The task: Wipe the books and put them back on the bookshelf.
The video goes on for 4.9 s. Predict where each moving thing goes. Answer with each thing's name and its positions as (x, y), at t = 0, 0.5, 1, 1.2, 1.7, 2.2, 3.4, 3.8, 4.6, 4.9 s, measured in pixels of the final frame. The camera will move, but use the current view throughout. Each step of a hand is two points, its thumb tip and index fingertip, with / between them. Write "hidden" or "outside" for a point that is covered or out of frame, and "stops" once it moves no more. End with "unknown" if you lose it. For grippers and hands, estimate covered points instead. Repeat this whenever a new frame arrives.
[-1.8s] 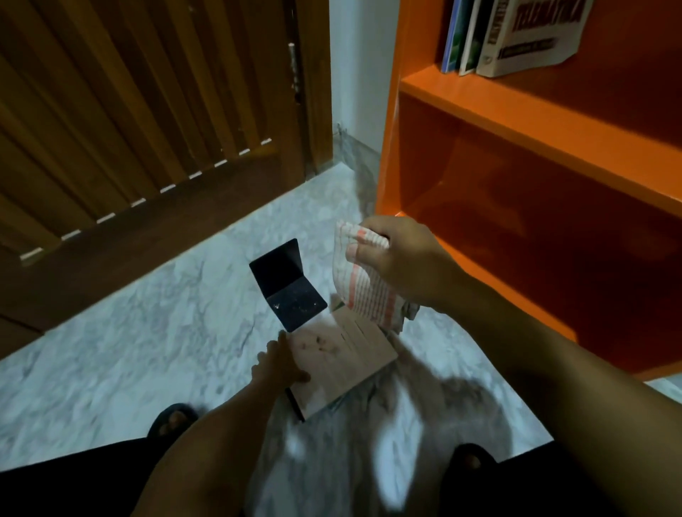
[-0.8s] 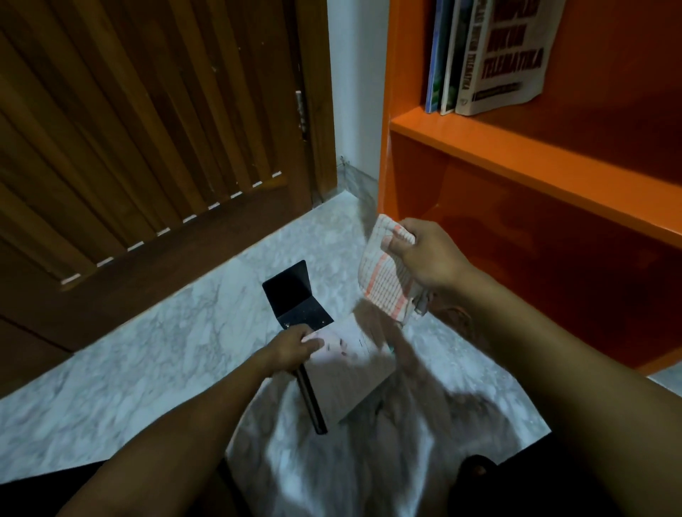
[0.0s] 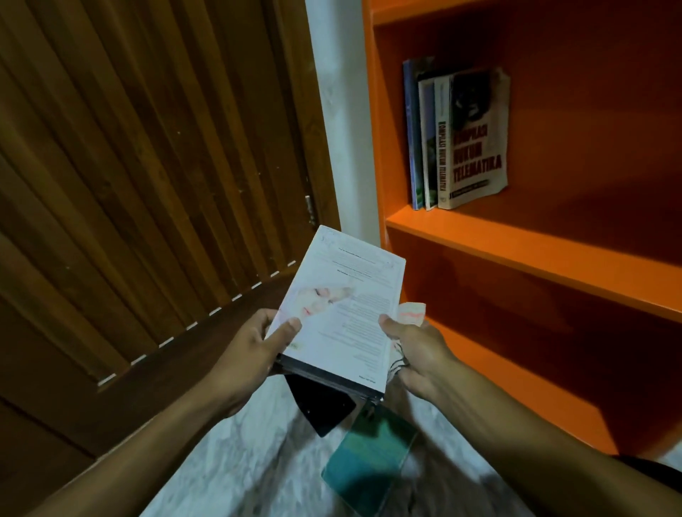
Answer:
white cloth with orange stripes: (408, 322) (393, 321) (390, 266) (348, 313) (355, 361) (357, 278) (389, 376) (377, 362) (351, 332) (431, 287)
white book titled Allah: (341, 309) (310, 332) (334, 355) (306, 327) (278, 335) (345, 381) (309, 333) (338, 356) (328, 346) (334, 373)
left hand: (296, 316)/(296, 319) (261, 293)/(280, 298) (293, 304)/(310, 311) (260, 291)/(277, 295) (242, 297)/(253, 306) (320, 325)/(333, 332) (256, 298)/(278, 297) (323, 306)/(295, 272) (287, 288)/(289, 280) (298, 295)/(310, 292)
right hand: (376, 321)/(374, 318) (378, 309)/(367, 312) (371, 286)/(366, 260) (347, 340)/(329, 317) (375, 307)/(360, 329) (329, 297)/(321, 272) (367, 321)/(344, 330) (342, 349)/(352, 331) (346, 345)/(334, 327) (451, 264)/(431, 271)

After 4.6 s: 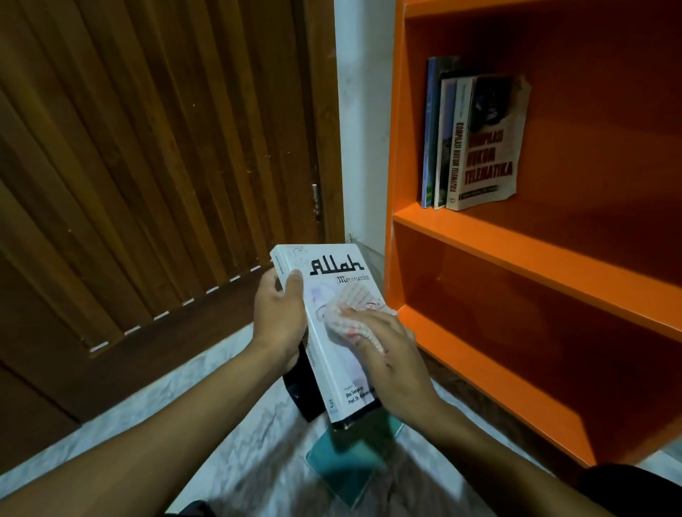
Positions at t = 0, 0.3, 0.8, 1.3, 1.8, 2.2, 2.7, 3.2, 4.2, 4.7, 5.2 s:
white cloth with orange stripes: (356, 318) (436, 282) (341, 320) (359, 346) (350, 279) (308, 341) (329, 434) (373, 398) (488, 234) (554, 213) (551, 232)
white book titled Allah: (335, 328) (339, 355) (313, 330) (282, 333) (346, 392) (309, 328) (271, 317) (320, 328) (436, 145) (497, 137) (509, 130)
left hand: (296, 270)/(297, 263) (307, 278)/(317, 276) (270, 269)/(283, 269) (243, 261)/(254, 262) (324, 309)/(338, 297) (262, 273)/(269, 268) (229, 260)/(240, 253) (276, 259)/(290, 245) (391, 177)/(391, 175) (456, 171)/(451, 160) (475, 161)/(450, 157)
right hand: (351, 330)/(339, 312) (459, 261)/(438, 267) (343, 353)/(325, 336) (374, 311)/(368, 334) (333, 309)/(324, 278) (306, 373)/(285, 355) (327, 387)/(322, 399) (357, 333)/(349, 321) (503, 205)/(497, 209) (576, 176)/(568, 184) (574, 197)/(565, 205)

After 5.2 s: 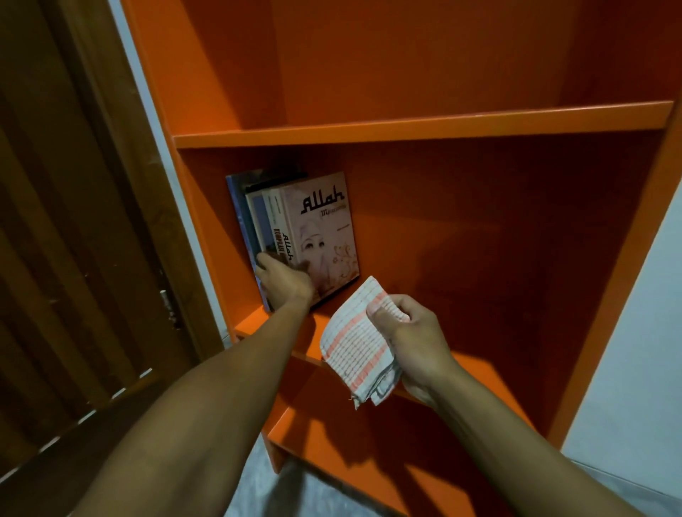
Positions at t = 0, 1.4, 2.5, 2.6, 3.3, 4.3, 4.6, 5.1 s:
white cloth with orange stripes: (362, 343) outside (248, 493) (224, 505) outside (170, 495) outside (224, 494)
white book titled Allah: (319, 235) (301, 253) stops
teal book titled Arbitrase Online: hidden outside (147, 479) (142, 484) outside outside outside outside
left hand: (300, 263)/(276, 262) outside (89, 515)/(91, 515) outside/(86, 513) outside/(104, 510) outside outside/(11, 502) outside
right hand: (372, 306)/(370, 310) (198, 472)/(195, 476) (255, 455)/(253, 453) (235, 466)/(221, 471) (211, 472)/(196, 463) outside outside (237, 450)/(216, 455)

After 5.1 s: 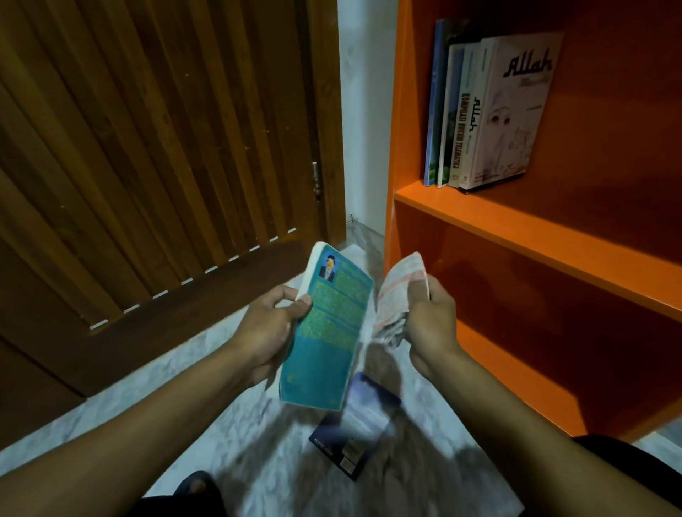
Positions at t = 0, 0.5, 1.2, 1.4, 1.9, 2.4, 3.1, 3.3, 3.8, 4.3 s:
white cloth with orange stripes: (399, 298) (341, 307) (353, 368) (358, 375) (365, 315) (344, 326) (425, 263) (388, 268) (325, 332) (395, 287)
teal book titled Arbitrase Online: (326, 326) (317, 309) (306, 279) (318, 291) (326, 301) (315, 290) (339, 343) (351, 346) (272, 280) (330, 358)
left hand: (309, 299)/(310, 310) (309, 291)/(321, 294) (265, 260)/(282, 257) (279, 269)/(290, 273) (342, 267)/(317, 239) (309, 267)/(301, 258) (313, 284)/(322, 276) (328, 284)/(338, 272) (235, 242)/(243, 235) (326, 299)/(339, 290)
right hand: (413, 271)/(396, 270) (331, 331)/(316, 311) (371, 319)/(350, 321) (357, 315)/(346, 314) (346, 326)/(351, 307) (339, 346)/(336, 312) (423, 257)/(411, 244) (371, 292)/(367, 261) (335, 350)/(315, 336) (389, 280)/(375, 274)

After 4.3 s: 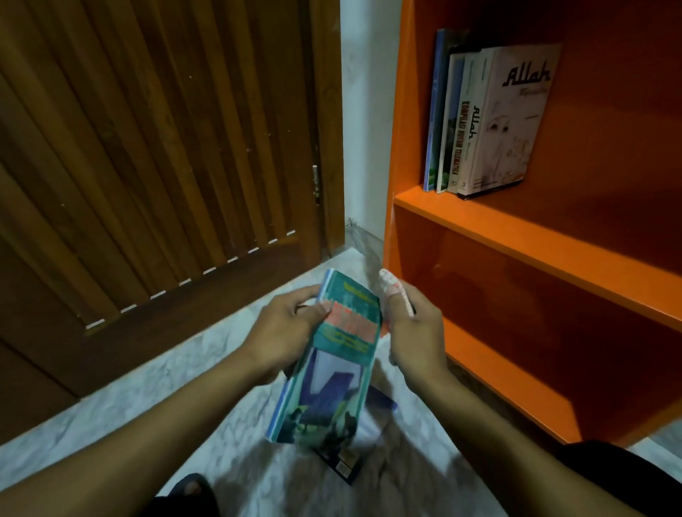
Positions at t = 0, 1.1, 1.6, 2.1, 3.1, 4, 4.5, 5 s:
white cloth with orange stripes: (394, 290) (340, 386) (395, 341) (501, 227) (585, 234) (405, 323) (401, 325) (397, 318)
teal book titled Arbitrase Online: (329, 360) (298, 278) (369, 244) (476, 118) (544, 119) (524, 132) stops
blue paperback book: (360, 437) (360, 437) (360, 437) (360, 437) (360, 437) (360, 437) (376, 391) (400, 355)
left hand: (326, 301)/(339, 293) (251, 242)/(260, 230) (317, 239)/(326, 203) (407, 173)/(416, 166) (483, 165)/(461, 157) (337, 390)/(320, 381) (351, 452)/(320, 431) (328, 393)/(329, 392)
right hand: (389, 283)/(375, 277) (343, 345)/(329, 344) (383, 278)/(378, 262) (490, 173)/(529, 150) (586, 190)/(591, 205) (397, 285)/(402, 292) (390, 295)/(396, 299) (400, 289)/(400, 284)

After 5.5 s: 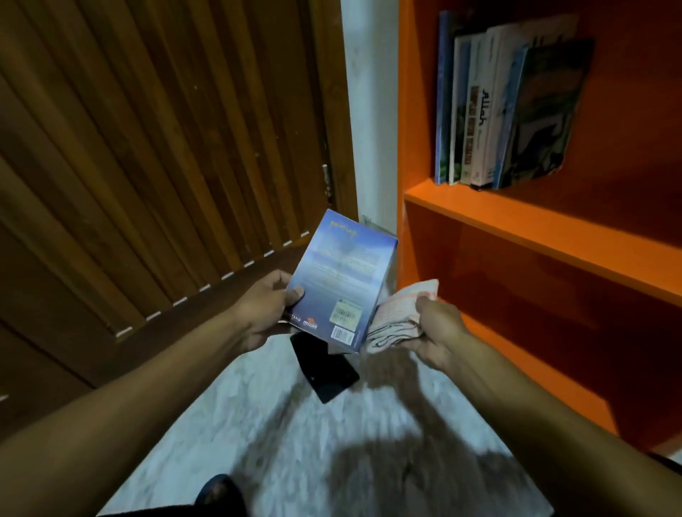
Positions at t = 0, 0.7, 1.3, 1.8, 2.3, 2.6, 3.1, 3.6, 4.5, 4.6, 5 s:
white cloth with orange stripes: (400, 317) (413, 320) (413, 247) (327, 351) (414, 266) (368, 271) (307, 356) (365, 367) (354, 316) (356, 309) (423, 281)
blue paperback book: (341, 279) (346, 313) (344, 326) (293, 289) (310, 332) (318, 330) (272, 280) (273, 294) (283, 279) (288, 289) (302, 317)
left hand: (302, 287)/(298, 290) (330, 280)/(333, 290) (333, 275)/(340, 286) (282, 265)/(287, 269) (330, 295)/(331, 303) (341, 294)/(344, 296) (263, 256)/(268, 257) (283, 264)/(293, 267) (326, 269)/(323, 247) (312, 265)/(309, 248) (299, 274)/(304, 259)
right hand: (417, 298)/(400, 309) (386, 294)/(378, 285) (403, 269)/(396, 240) (338, 361)/(319, 357) (415, 249)/(400, 258) (350, 296)/(342, 268) (314, 374)/(294, 373) (373, 300)/(346, 307) (341, 335)/(343, 297) (349, 325)/(340, 299) (440, 251)/(420, 262)

